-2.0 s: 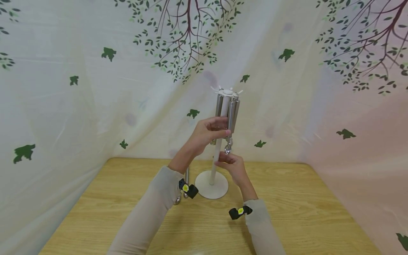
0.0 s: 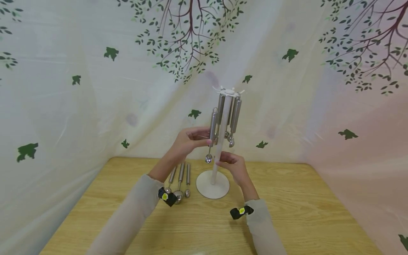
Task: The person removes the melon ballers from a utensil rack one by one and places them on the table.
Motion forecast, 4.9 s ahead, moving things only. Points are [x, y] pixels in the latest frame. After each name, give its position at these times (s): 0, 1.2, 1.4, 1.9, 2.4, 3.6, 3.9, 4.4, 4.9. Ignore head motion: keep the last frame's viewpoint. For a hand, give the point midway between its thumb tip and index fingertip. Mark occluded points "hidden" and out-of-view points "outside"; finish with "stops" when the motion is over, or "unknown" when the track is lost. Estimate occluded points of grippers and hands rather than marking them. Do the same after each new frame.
small steel melon baller with fluted scoop: [212, 136] [169, 159] [165, 163] [162, 168] [161, 172] [162, 175] [163, 175] [165, 178] [166, 178]
left hand: [212, 136] [167, 156] [164, 159] [163, 164] [161, 170] [161, 174] stops

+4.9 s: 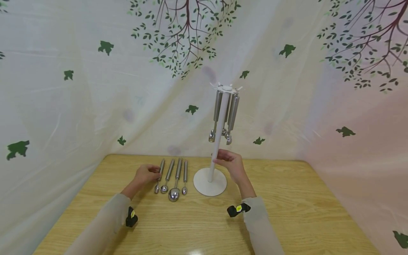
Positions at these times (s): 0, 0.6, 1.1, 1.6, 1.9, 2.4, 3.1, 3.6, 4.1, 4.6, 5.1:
left hand: [161, 173] [160, 172] [158, 173] [158, 171] [157, 167] [178, 149] [219, 124] [224, 125] [226, 126] stops

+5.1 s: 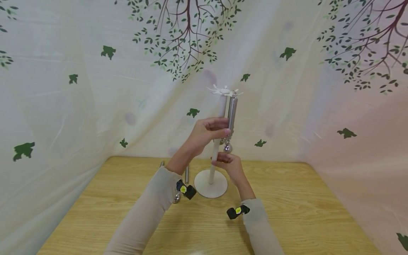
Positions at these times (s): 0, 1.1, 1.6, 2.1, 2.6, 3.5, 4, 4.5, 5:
steel melon baller with round scoop: [231, 126] [225, 129] [204, 138] [185, 143] [167, 149] [154, 158] [150, 167] [148, 170] [147, 177]
left hand: [230, 126] [223, 130] [203, 140] [185, 146] [166, 151] [154, 159] [151, 166] [150, 168] [148, 175]

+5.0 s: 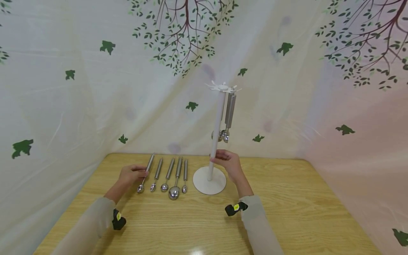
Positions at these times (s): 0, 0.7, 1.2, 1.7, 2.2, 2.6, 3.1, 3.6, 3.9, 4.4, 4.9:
steel melon baller with round scoop: [147, 173] [144, 168] [143, 163] stops
left hand: [148, 171] [149, 168] [152, 167] [152, 168] [152, 168] [152, 167] [151, 162] [166, 142] [184, 132] [207, 119] [218, 118]

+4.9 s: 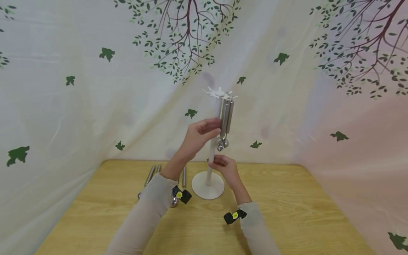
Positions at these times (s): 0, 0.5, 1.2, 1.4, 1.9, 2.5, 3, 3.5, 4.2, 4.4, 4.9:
steel melon baller with round scoop: [224, 125] [222, 125] [223, 126] [223, 126] [224, 126] [226, 126] [227, 127] [226, 133] [205, 144] [199, 147] [181, 156]
left hand: [221, 125] [221, 125] [221, 126] [221, 125] [222, 125] [224, 126] [225, 126] [223, 134] [204, 144] [198, 146] [181, 155]

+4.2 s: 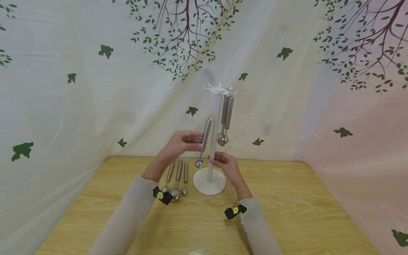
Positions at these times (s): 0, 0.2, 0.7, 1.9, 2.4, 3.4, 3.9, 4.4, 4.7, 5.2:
steel melon baller with round scoop: [205, 142] [199, 145] [181, 154] [154, 161] [148, 164] [142, 175] [142, 178] [143, 179] stops
left hand: [204, 141] [198, 144] [181, 152] [155, 158] [149, 162] [143, 171] [142, 174] stops

